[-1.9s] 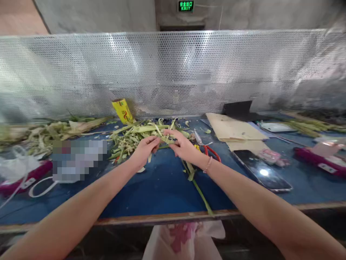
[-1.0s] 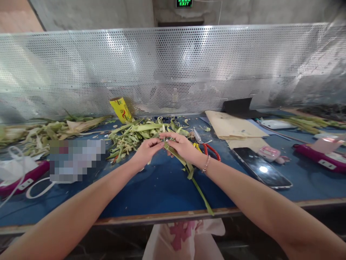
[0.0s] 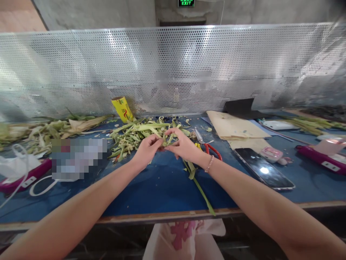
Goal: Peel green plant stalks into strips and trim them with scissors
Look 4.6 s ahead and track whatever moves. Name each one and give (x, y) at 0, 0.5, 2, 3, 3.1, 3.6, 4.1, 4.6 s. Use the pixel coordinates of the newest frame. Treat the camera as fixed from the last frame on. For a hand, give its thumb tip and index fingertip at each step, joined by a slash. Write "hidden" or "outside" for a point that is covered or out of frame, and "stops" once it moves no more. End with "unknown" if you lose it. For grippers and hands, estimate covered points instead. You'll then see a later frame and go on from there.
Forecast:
left hand: (164, 140)/(162, 144) (160, 136)/(156, 141) (161, 137)/(157, 142) (170, 148)/(167, 148) (171, 148)/(169, 147) (167, 146)/(167, 146) (167, 145)/(167, 146) (168, 142)/(169, 143)
right hand: (167, 148)/(166, 134) (167, 142)/(165, 144) (165, 147)/(167, 148) (170, 138)/(173, 140) (170, 136)/(171, 138) (171, 133)/(175, 141) (168, 137)/(171, 142) (169, 132)/(171, 136)

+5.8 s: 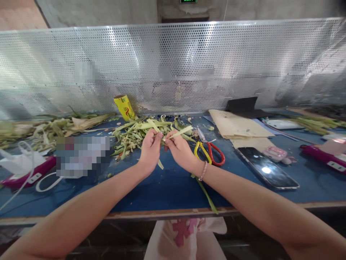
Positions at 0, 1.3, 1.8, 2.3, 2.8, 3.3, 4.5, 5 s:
left hand: (162, 133)/(160, 139) (159, 133)/(163, 131) (157, 129)/(158, 133) (160, 130)/(161, 133) (168, 137)/(170, 140) (163, 142)/(167, 132) (165, 140)/(170, 146) (165, 135)/(168, 142)
right hand: (166, 140)/(167, 142) (173, 133)/(175, 133) (169, 137)/(170, 134) (168, 139)/(169, 139) (167, 138)/(171, 136) (172, 135)/(171, 131) (168, 138)/(168, 138) (171, 133)/(171, 137)

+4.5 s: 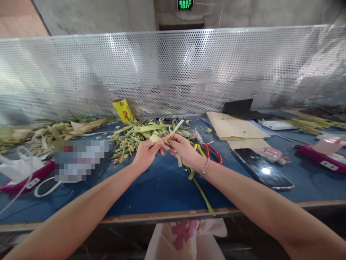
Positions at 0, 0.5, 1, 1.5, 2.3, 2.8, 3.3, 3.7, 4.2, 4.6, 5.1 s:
left hand: (163, 143)/(168, 149) (163, 138)/(166, 145) (162, 137)/(163, 146) (165, 141)/(167, 144) (166, 144)/(167, 147) (169, 147)/(169, 141) (164, 142)/(164, 144) (164, 141)/(163, 145) (165, 147)/(166, 140) (168, 147)/(168, 142) (168, 144)/(167, 140)
right hand: (166, 141)/(166, 141) (169, 136)/(169, 140) (166, 141)/(165, 144) (173, 135)/(176, 128) (170, 145)/(166, 145) (170, 138)/(168, 139) (169, 134)/(169, 145) (176, 131)/(169, 133) (168, 142)/(161, 141) (167, 141)/(162, 141) (170, 137)/(166, 141)

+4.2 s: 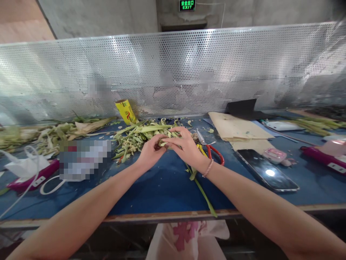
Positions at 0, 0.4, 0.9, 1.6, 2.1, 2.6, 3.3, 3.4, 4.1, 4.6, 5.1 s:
pale green stalk piece with peeled strips: (168, 142) (167, 141) (170, 142) (166, 141) (169, 146) (169, 146) (168, 150) (169, 150) (169, 147) stops
left hand: (167, 147)/(168, 140) (170, 147)/(170, 142) (170, 144)/(169, 140) (166, 139)/(166, 142) (168, 142)/(169, 144) (167, 141)/(166, 145) (166, 140)/(165, 146) (167, 140)/(165, 146) (165, 146)/(164, 141) (170, 145)/(169, 146) (166, 144)/(168, 149)
right hand: (169, 142)/(163, 141) (169, 141)/(164, 141) (171, 137)/(168, 141) (167, 143)/(164, 141) (170, 138)/(168, 146) (170, 138)/(168, 135) (164, 151)/(167, 149) (164, 153)/(168, 150) (170, 142)/(170, 144) (172, 143)/(173, 141) (173, 137)/(171, 136)

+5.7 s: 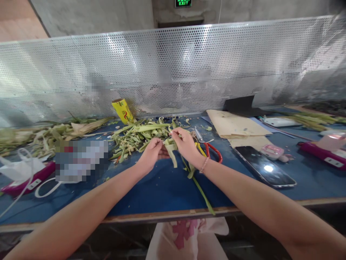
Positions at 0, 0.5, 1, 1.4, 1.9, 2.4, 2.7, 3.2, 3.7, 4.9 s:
pale green stalk piece with peeled strips: (169, 146) (164, 146) (167, 146) (169, 143) (164, 143) (164, 143) (163, 143) (161, 145) (162, 142) (169, 142)
left hand: (164, 141)/(163, 145) (161, 138)/(158, 143) (160, 139)/(159, 143) (155, 135)/(155, 141) (153, 134)/(153, 139) (154, 136)/(154, 141) (157, 137)/(157, 142) (155, 136)/(155, 140) (156, 135)/(155, 139) (170, 145)/(163, 148)
right hand: (173, 133)/(171, 136) (167, 138)/(166, 142) (174, 132)/(172, 136) (178, 128)/(176, 131) (166, 135)/(168, 136) (166, 135)/(173, 145) (165, 140)/(168, 143) (163, 141)/(165, 144) (166, 137)/(167, 141) (170, 135)/(173, 137)

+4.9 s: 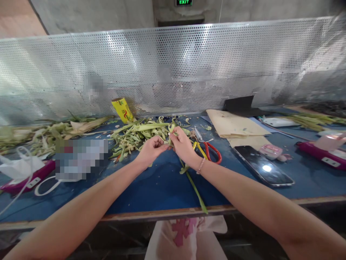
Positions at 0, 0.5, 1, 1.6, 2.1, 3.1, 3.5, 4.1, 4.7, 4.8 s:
pale green stalk piece with peeled strips: (169, 142) (168, 141) (165, 141) (160, 142) (161, 142) (163, 142) (166, 141) (163, 141) (164, 145) (164, 145)
left hand: (170, 144)/(163, 147) (169, 145)/(162, 146) (164, 137)/(159, 147) (154, 136)/(154, 141) (155, 135)/(153, 142) (159, 135)/(157, 140) (164, 138)/(159, 144) (161, 140)/(159, 146) (161, 141)/(160, 150) (162, 141)/(159, 151)
right hand: (170, 134)/(172, 137) (167, 136)/(173, 141) (165, 137)/(166, 140) (162, 142)/(163, 142) (162, 143)/(163, 144) (165, 136)/(167, 139) (165, 137)/(170, 143) (164, 141)/(169, 145) (163, 141)/(166, 145) (163, 141)/(166, 146)

